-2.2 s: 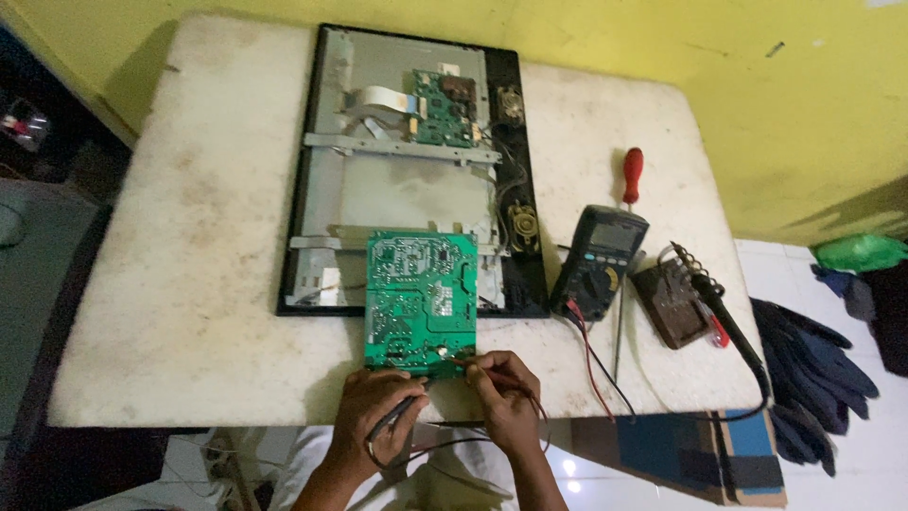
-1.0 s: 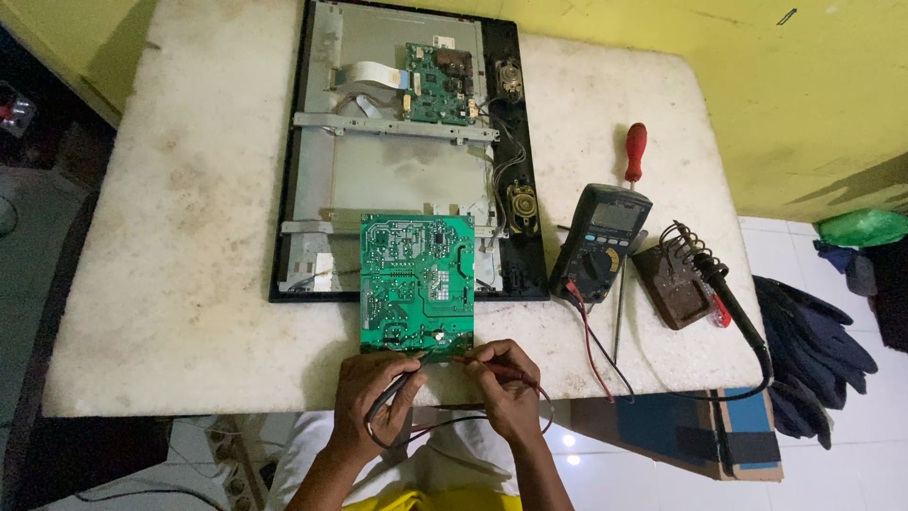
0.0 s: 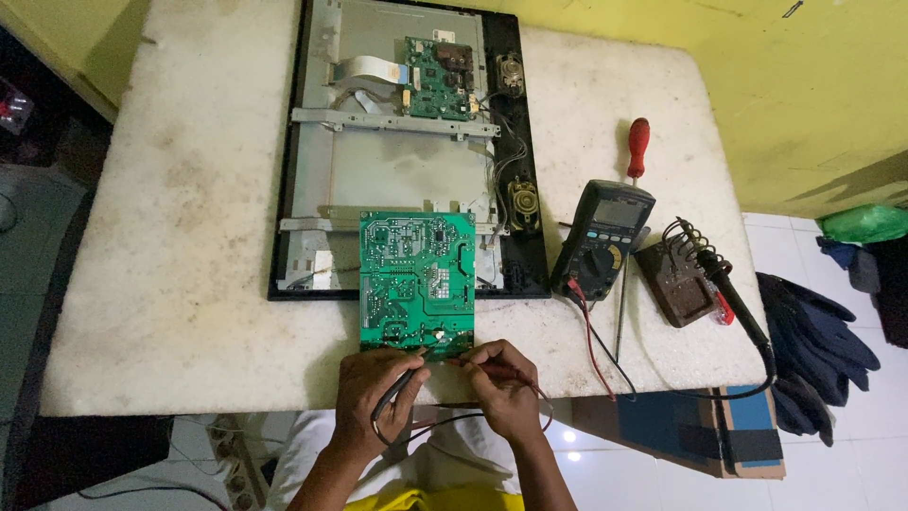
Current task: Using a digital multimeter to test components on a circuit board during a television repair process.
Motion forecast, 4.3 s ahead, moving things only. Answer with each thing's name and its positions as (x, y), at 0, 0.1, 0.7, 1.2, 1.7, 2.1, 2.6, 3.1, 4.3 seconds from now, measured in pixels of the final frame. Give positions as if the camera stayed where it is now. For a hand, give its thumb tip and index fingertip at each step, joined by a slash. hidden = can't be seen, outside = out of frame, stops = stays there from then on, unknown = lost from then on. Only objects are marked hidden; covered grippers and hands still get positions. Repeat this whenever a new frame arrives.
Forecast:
red multimeter probe: (488, 368) (483, 371) (490, 366) (489, 369) (490, 367) (490, 366) (489, 366) (490, 367) (469, 366)
left hand: (425, 373)/(422, 365) (425, 372)/(422, 364) (425, 374)/(424, 365) (424, 374)/(425, 367) (424, 373)/(425, 366) (424, 373)/(426, 368) (424, 373)/(425, 365) (423, 373)/(426, 365) (404, 383)/(403, 368)

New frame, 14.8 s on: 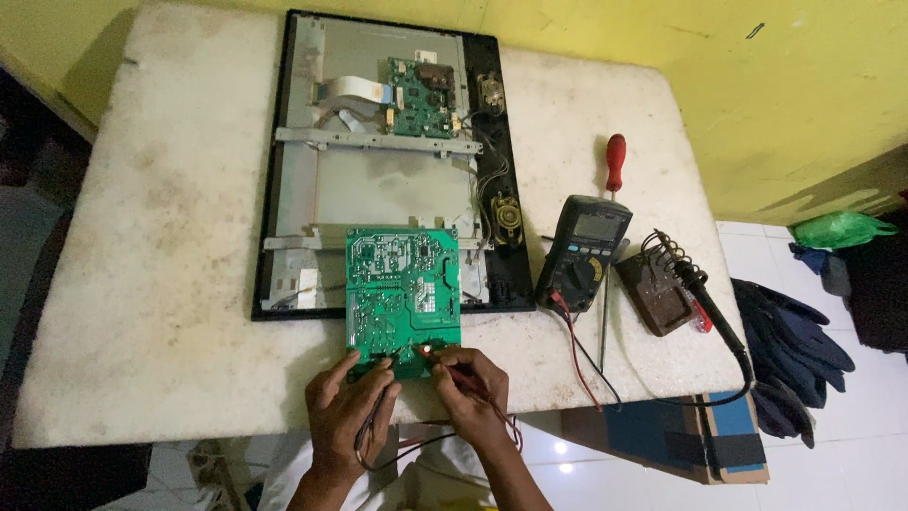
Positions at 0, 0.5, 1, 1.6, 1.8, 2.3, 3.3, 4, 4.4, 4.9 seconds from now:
black multimeter probe: (379, 402) (376, 399) (374, 403) (373, 403) (373, 403) (374, 402) (372, 363) (361, 350) stops
left hand: (393, 387)/(390, 374) (393, 388)/(390, 372) (392, 388)/(391, 375) (392, 388)/(390, 373) (392, 388)/(390, 373) (393, 388)/(390, 373) (402, 362)/(403, 354) (399, 348)/(398, 353) stops

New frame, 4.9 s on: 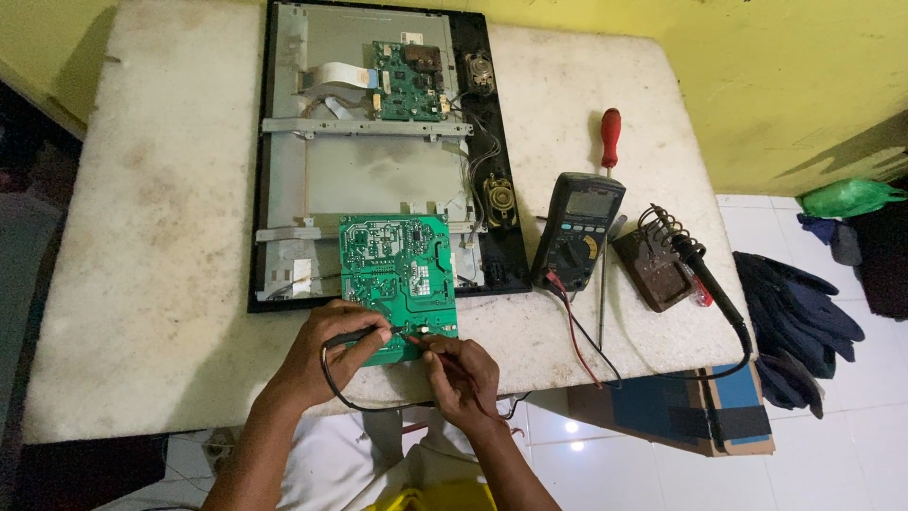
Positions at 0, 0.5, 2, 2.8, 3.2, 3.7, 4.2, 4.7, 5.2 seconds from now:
black multimeter probe: (352, 335) (352, 335) (338, 363) (349, 389) stops
left hand: (388, 332)/(388, 338) (388, 332)/(388, 338) (371, 355)/(371, 344) (373, 377)/(375, 363) stops

